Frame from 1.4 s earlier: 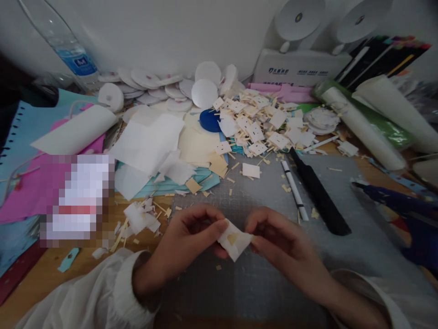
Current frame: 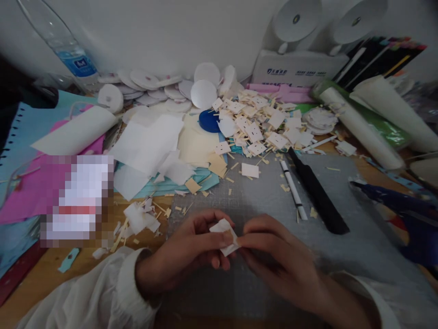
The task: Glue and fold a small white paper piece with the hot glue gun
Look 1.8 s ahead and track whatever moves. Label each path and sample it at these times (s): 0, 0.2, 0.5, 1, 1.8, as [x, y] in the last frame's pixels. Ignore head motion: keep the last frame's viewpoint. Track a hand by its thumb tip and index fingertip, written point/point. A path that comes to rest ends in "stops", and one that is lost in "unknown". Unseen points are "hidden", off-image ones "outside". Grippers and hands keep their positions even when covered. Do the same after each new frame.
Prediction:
small folded white paper piece: [225, 237] [227, 236] [237, 236] [237, 235] [260, 208]
left hand: [238, 236]/[233, 229] [237, 236]/[237, 224] [232, 251]/[241, 222] [232, 241]/[235, 240] [243, 276]/[256, 292]
right hand: [246, 252]/[234, 246] [247, 251]/[239, 247] [256, 245]/[253, 245] [250, 247]/[250, 233] [270, 211]/[273, 209]

